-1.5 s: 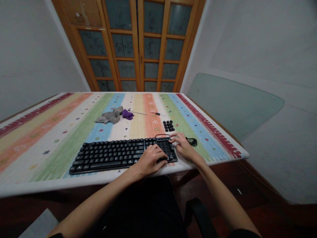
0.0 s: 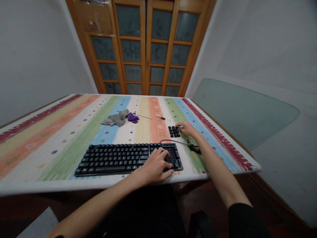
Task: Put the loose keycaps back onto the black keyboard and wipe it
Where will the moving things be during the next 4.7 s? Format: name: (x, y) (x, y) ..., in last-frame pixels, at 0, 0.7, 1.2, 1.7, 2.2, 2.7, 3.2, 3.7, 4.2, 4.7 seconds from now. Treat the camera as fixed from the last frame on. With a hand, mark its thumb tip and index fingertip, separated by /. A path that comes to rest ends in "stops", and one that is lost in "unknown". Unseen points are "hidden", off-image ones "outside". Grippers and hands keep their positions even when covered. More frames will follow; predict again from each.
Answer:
black keycap: (177, 127) (173, 139) (170, 147) (172, 148) (172, 149) hidden hidden hidden hidden hidden
black keycap: (169, 128) hidden hidden (170, 128) (170, 127) (170, 127) (166, 128) (165, 150) stops
black keycap: (173, 127) (173, 127) (173, 127) (173, 127) (173, 127) (173, 127) (173, 127) (173, 127) (168, 138) (167, 146)
left hand: (174, 173)/(170, 170) (171, 136)/(174, 137) (171, 137)/(173, 137) (167, 130)/(170, 128) (168, 128)/(170, 128) (169, 128)/(171, 129) (164, 130)/(166, 128) (164, 152)/(166, 152) stops
right hand: (179, 130)/(174, 129) (176, 143)/(173, 144) (173, 150)/(169, 150) (174, 150)/(171, 150) (172, 150)/(172, 155) (172, 145)/(171, 148) (177, 126)/(174, 127) (175, 127)/(173, 128) (170, 138)/(167, 138) (170, 149)/(167, 151)

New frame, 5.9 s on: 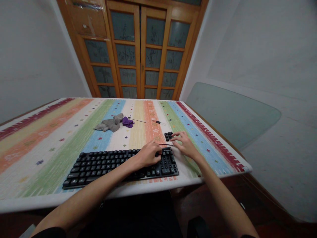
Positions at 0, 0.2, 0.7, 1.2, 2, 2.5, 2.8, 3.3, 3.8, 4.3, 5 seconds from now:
right hand: (173, 142)/(170, 143) (175, 137)/(172, 137) (174, 134)/(170, 133) (174, 133)/(170, 133) (174, 133)/(170, 133) (174, 134)/(170, 132) (174, 134)/(170, 133) (173, 134)/(170, 133) (174, 134)/(170, 133) (174, 134)/(170, 133) (175, 135)/(172, 135)

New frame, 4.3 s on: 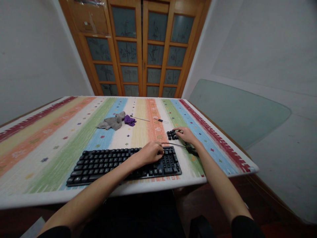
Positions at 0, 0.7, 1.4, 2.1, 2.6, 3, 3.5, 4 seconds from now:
black keycap: (175, 131) (177, 132) (176, 142) (173, 163) (174, 164) (173, 164) hidden hidden
black keycap: hidden (170, 138) (170, 137) (173, 137) (165, 165) stops
left hand: (160, 155)/(162, 158) (160, 155)/(160, 158) (168, 138)/(171, 139) (170, 138)/(172, 139) (165, 167)/(167, 168) (164, 169)/(165, 171) stops
right hand: (176, 133)/(173, 132) (177, 134)/(175, 134) (178, 144)/(176, 144) (177, 165)/(172, 167) (174, 167)/(176, 171) (173, 165)/(176, 172) (176, 141)/(172, 139) (176, 139)/(172, 138)

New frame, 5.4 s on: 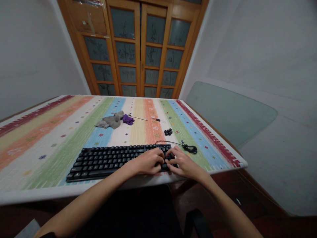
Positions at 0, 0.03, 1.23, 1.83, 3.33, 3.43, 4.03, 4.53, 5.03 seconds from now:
black keycap: (169, 134) (169, 134) (171, 133) (170, 142) (170, 154) (170, 154) hidden hidden hidden
black keycap: (166, 134) (166, 134) (166, 133) (166, 138) (162, 154) (162, 154) hidden hidden hidden
black keycap: hidden hidden hidden hidden (168, 134) (168, 134) (168, 134) (169, 134) (166, 153)
left hand: (160, 165)/(163, 167) (160, 166)/(163, 168) (164, 134)/(166, 135) (164, 139)/(166, 140) (157, 160)/(162, 163) (157, 159)/(163, 163) (161, 147)/(163, 151) (161, 133)/(166, 129) (163, 133)/(166, 133)
right hand: (167, 164)/(167, 169) (167, 164)/(167, 169) (172, 134)/(170, 134) (171, 143)/(171, 143) (170, 156)/(172, 162) (169, 156)/(171, 162) (171, 141)/(169, 142) (170, 136)/(167, 137) (166, 155)/(166, 154)

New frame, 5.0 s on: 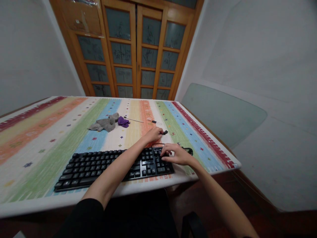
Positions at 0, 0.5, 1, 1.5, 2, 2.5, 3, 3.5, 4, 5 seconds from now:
black keycap: (163, 133) (161, 134) (158, 151) (158, 157) hidden hidden hidden hidden hidden hidden
black keycap: (165, 133) (165, 133) (165, 133) (165, 133) (165, 133) (163, 134) (160, 152) (160, 154) (161, 156) hidden
black keycap: (166, 132) (166, 132) (166, 132) (166, 132) (166, 132) (166, 133) (162, 154) (163, 153) (165, 156) (165, 156)
left hand: (159, 135)/(162, 135) (159, 135)/(162, 135) (156, 153)/(159, 154) (157, 158)/(158, 161) (157, 158)/(157, 163) (155, 161)/(155, 165) (156, 159)/(157, 160) (159, 157)/(162, 157) (160, 157)/(162, 159) (161, 161)/(162, 161)
right hand: (162, 159)/(162, 158) (162, 161)/(162, 163) (164, 162)/(164, 166) (160, 161)/(164, 167) (166, 134)/(163, 131) (164, 135)/(161, 135) (163, 157)/(159, 158) (164, 157)/(161, 155) (166, 157)/(165, 157) (166, 157)/(164, 160)

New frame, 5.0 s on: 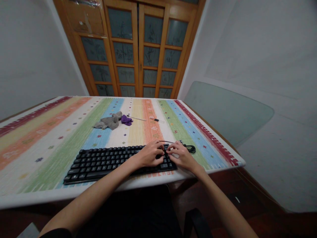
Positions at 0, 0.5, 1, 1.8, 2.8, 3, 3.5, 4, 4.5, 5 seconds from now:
black keyboard: (122, 163) (122, 163) (122, 163) (122, 163) (122, 163) (122, 163) (127, 162) (142, 150) (145, 147) (142, 147)
left hand: (164, 157)/(164, 158) (164, 159)/(163, 158) (163, 156)/(165, 154) (165, 156)/(167, 154) (160, 161)/(163, 148) (134, 159)/(131, 136) (83, 182)/(66, 153) (106, 165)/(96, 142) (108, 123)/(106, 118) (106, 121)/(105, 121)
right hand: (169, 154)/(166, 156) (169, 153)/(165, 155) (168, 154)/(166, 154) (169, 153)/(165, 151) (167, 170)/(166, 142) (168, 174)/(169, 141) (169, 170)/(173, 143) (176, 155)/(179, 136) (166, 143)/(165, 134) (127, 135)/(124, 127)

